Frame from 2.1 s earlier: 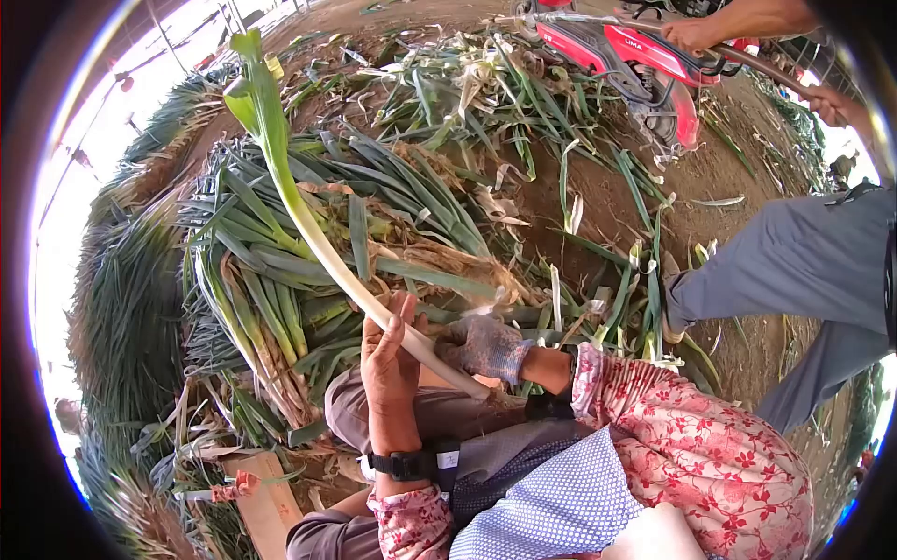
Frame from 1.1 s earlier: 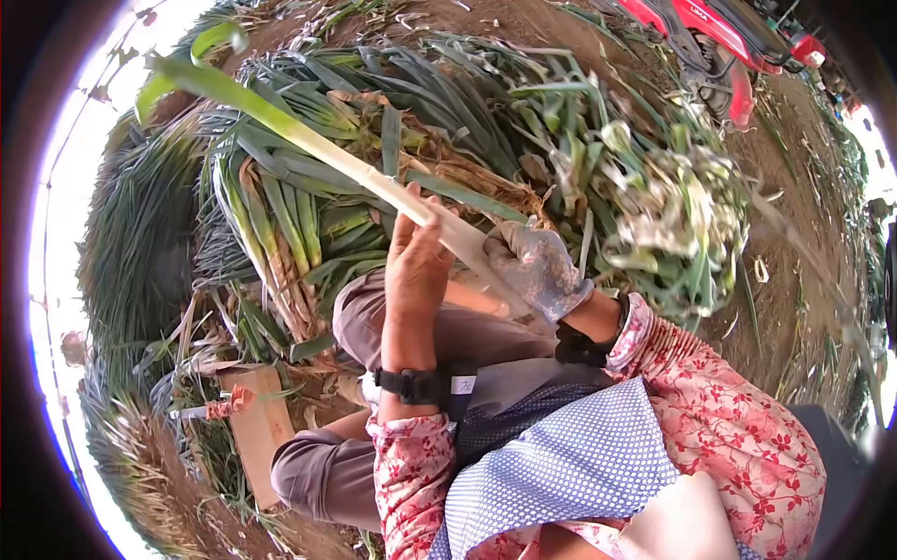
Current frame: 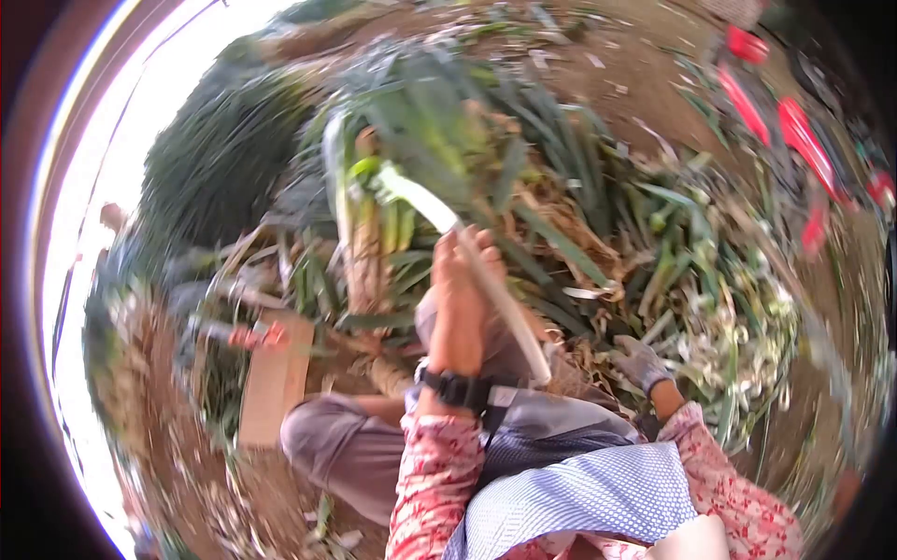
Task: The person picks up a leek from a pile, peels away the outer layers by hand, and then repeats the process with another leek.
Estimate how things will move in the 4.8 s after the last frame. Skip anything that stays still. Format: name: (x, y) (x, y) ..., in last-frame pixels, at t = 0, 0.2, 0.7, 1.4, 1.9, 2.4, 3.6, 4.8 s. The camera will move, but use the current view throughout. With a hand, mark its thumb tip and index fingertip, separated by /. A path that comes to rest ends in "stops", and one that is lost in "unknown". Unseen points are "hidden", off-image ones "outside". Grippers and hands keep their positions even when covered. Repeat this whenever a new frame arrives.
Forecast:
leek with trimmed leaves: (440, 216) (437, 210) (249, 241) hidden hidden hidden hidden hidden
leek with trimmed leaves: hidden hidden hidden hidden hidden (504, 253) (577, 213) (523, 229)
left hand: (448, 231)/(472, 233) (441, 215)/(459, 215) (263, 268)/(267, 243) (464, 191)/(488, 180) (531, 226)/(540, 227) (510, 223)/(520, 222) (558, 204)/(564, 200) (486, 207)/(487, 203)
right hand: (615, 356)/(621, 334) (609, 359)/(613, 342) (605, 362)/(608, 346) (600, 365)/(605, 359) (600, 248)/(602, 240) (557, 299)/(562, 292) (650, 323)/(619, 348) (715, 329)/(712, 324)

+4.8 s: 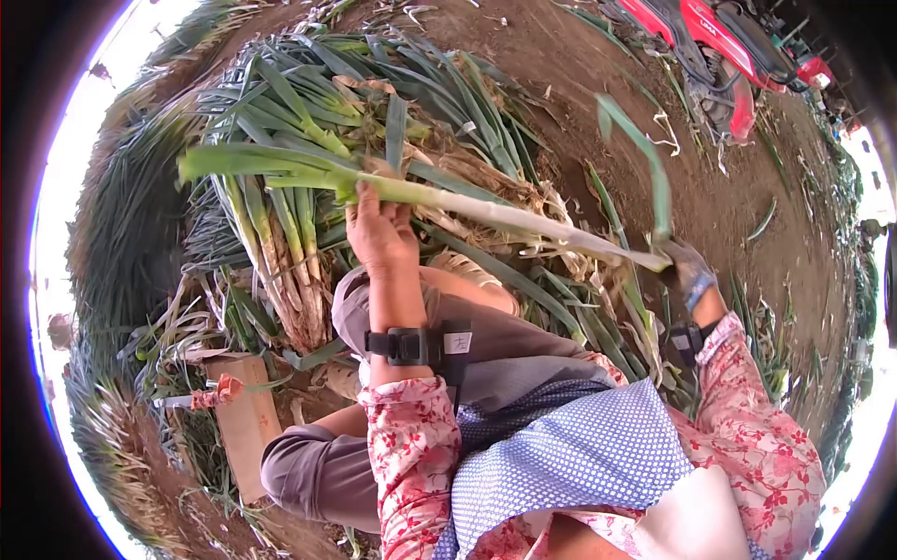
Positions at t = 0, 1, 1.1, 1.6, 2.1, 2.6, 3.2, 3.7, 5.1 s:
leek with trimmed leaves: (413, 193) (395, 204) (397, 201) (378, 211) (426, 128) (370, 191) (391, 196) (393, 161) (445, 121)
left hand: (365, 184)/(367, 178) (351, 183)/(358, 177) (356, 183)/(358, 177) (334, 204)/(350, 199) (480, 249)/(478, 251) (375, 191)/(361, 194) (499, 224)/(494, 214) (378, 185)/(392, 182) (468, 229)/(462, 217)
right hand: (661, 239)/(656, 234) (722, 281)/(724, 282) (650, 255)/(644, 244) (498, 290)/(497, 282) (507, 206)/(489, 217) (504, 267)/(503, 246) (500, 251)/(505, 243) (515, 251)/(511, 232) (526, 220)/(515, 215)

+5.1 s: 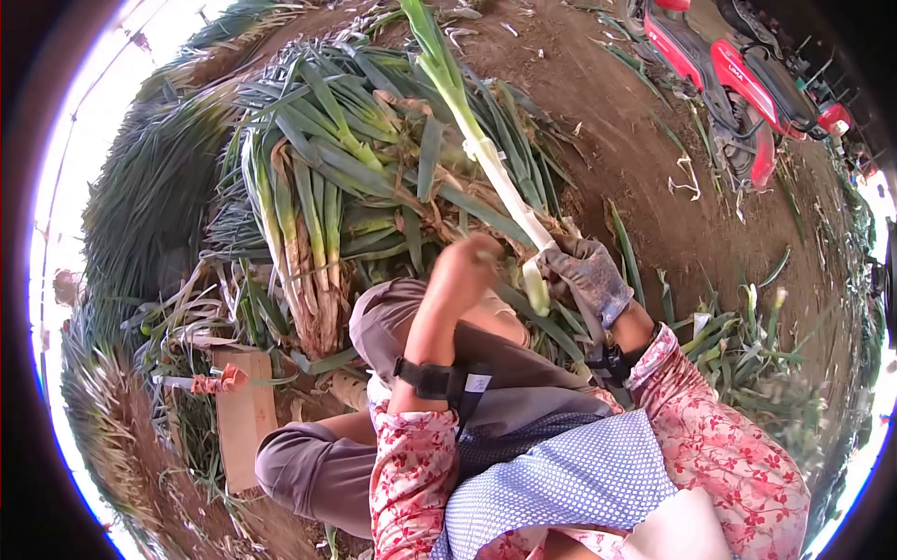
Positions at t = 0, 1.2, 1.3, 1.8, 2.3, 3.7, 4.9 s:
leek with trimmed leaves: (484, 151) (502, 117) (505, 114) (429, 175) (503, 139) (415, 195) (389, 223)
left hand: (494, 257)/(489, 245) (509, 265)/(501, 273) (498, 273)/(489, 274) (429, 204)/(434, 197) (523, 273)/(526, 271) (433, 214)/(441, 201) (369, 216)/(370, 203)
right hand: (551, 254)/(540, 249) (560, 220)/(545, 218) (566, 219)/(552, 212) (532, 295)/(522, 285) (556, 231)/(549, 225) (505, 199)/(497, 203) (602, 301)/(590, 312)

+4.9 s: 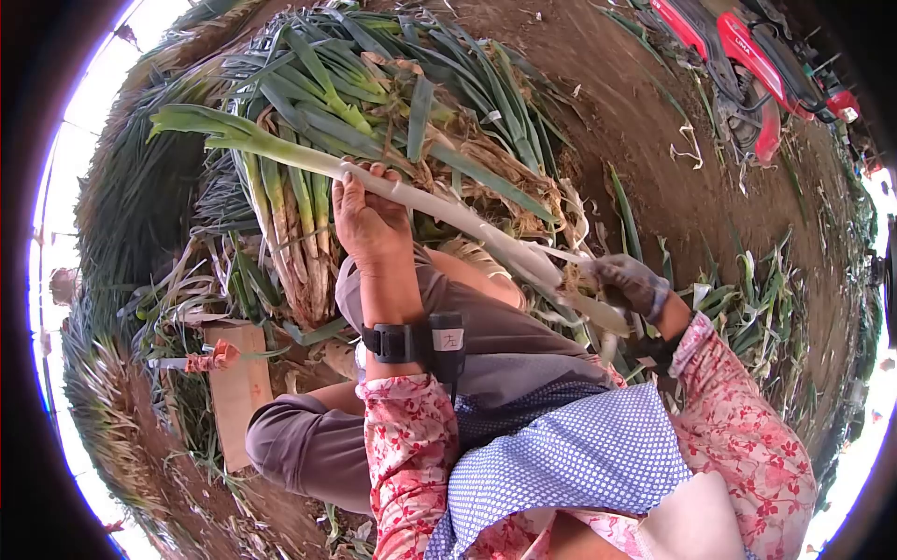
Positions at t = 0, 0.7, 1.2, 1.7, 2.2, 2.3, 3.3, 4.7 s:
leek with trimmed leaves: (371, 182) (353, 174) (348, 171) (351, 164) (363, 173) (360, 176) (384, 208) hidden
left hand: (350, 175)/(351, 162) (356, 176)/(356, 161) (361, 176)/(355, 166) (370, 173)/(359, 165) (373, 175)/(364, 170) (369, 175)/(361, 171) (331, 189)/(340, 180) (334, 103)/(369, 89)
right hand: (602, 264)/(589, 277) (480, 247)/(485, 223) (466, 259)/(475, 251) (474, 264)/(477, 254) (487, 273)/(491, 263) (492, 271)/(497, 261) (537, 258)/(511, 264) (551, 226)/(558, 216)

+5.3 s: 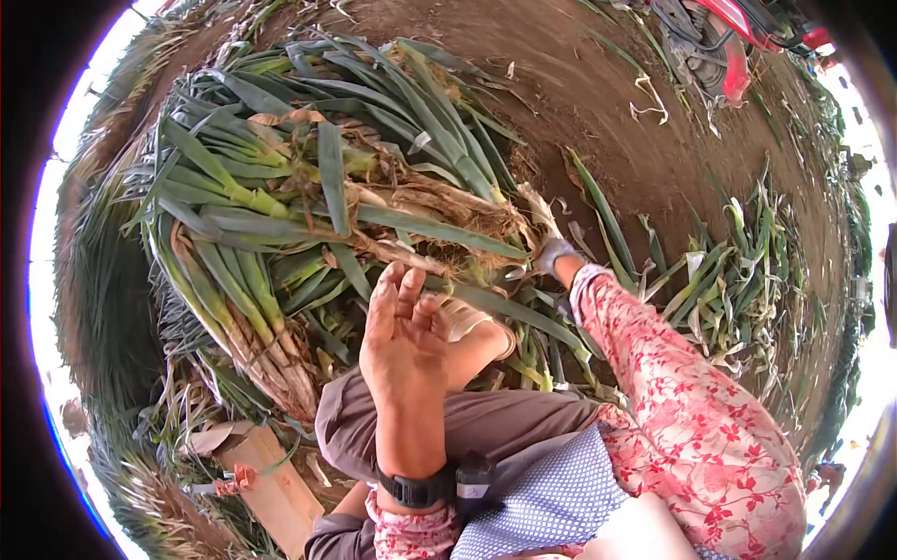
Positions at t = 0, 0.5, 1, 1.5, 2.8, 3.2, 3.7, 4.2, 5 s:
leek with long dark leaves: (465, 161) (461, 153) (620, 186) hidden outside (328, 468) (293, 380) (319, 476) (305, 376)
left hand: (380, 288)/(395, 268) (396, 283)/(405, 267) (426, 276)/(434, 260) (367, 288)/(369, 272) (333, 307)/(339, 275) (349, 316)/(355, 286) (274, 325)/(279, 317) (297, 338)/(294, 324) (248, 359)/(257, 340)
right hand: (543, 256)/(547, 246) (541, 251)/(550, 242) (587, 275)/(594, 270) (566, 384)/(564, 354) (546, 391)/(552, 363) (415, 342)/(415, 313) (640, 334)/(639, 314) (482, 301)/(478, 287) (725, 314)/(734, 301)

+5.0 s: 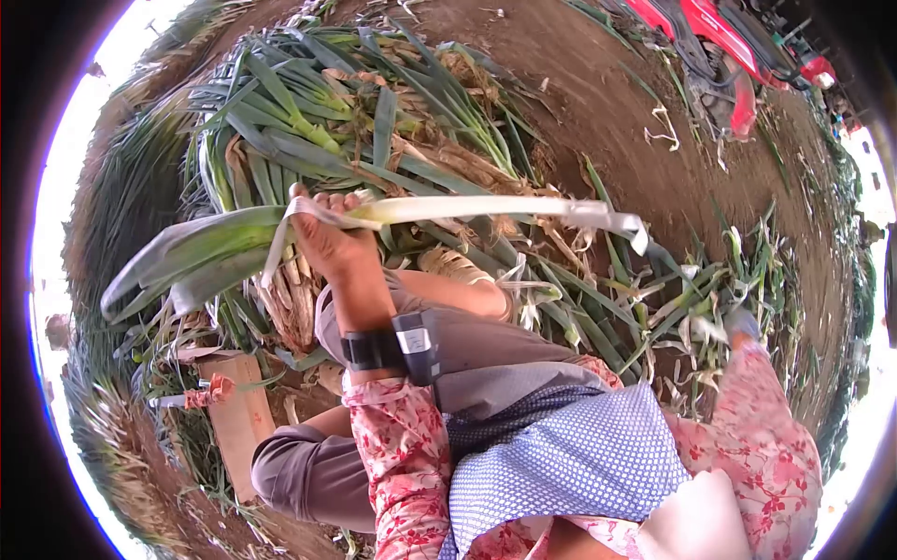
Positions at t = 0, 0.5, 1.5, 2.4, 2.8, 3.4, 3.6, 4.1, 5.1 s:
leek with long dark leaves: (343, 214) (369, 195) (385, 197) (378, 202) (374, 195) (374, 199) (376, 204) (359, 212) (358, 219)
left hand: (302, 190)/(315, 181) (364, 174)/(367, 168) (377, 163)/(388, 166) (365, 169)/(369, 164) (372, 167)/(379, 159) (344, 178)/(359, 165) (353, 184)/(367, 174) (326, 192)/(339, 186) (311, 192)/(327, 199)
right hand: (713, 310)/(722, 301) (475, 217)/(477, 176) (549, 195)/(550, 185) (648, 216)/(657, 203) (431, 224)/(431, 204) (475, 243)/(466, 217) (439, 220)/(428, 207) (594, 239)/(590, 234) (717, 258)/(719, 259)

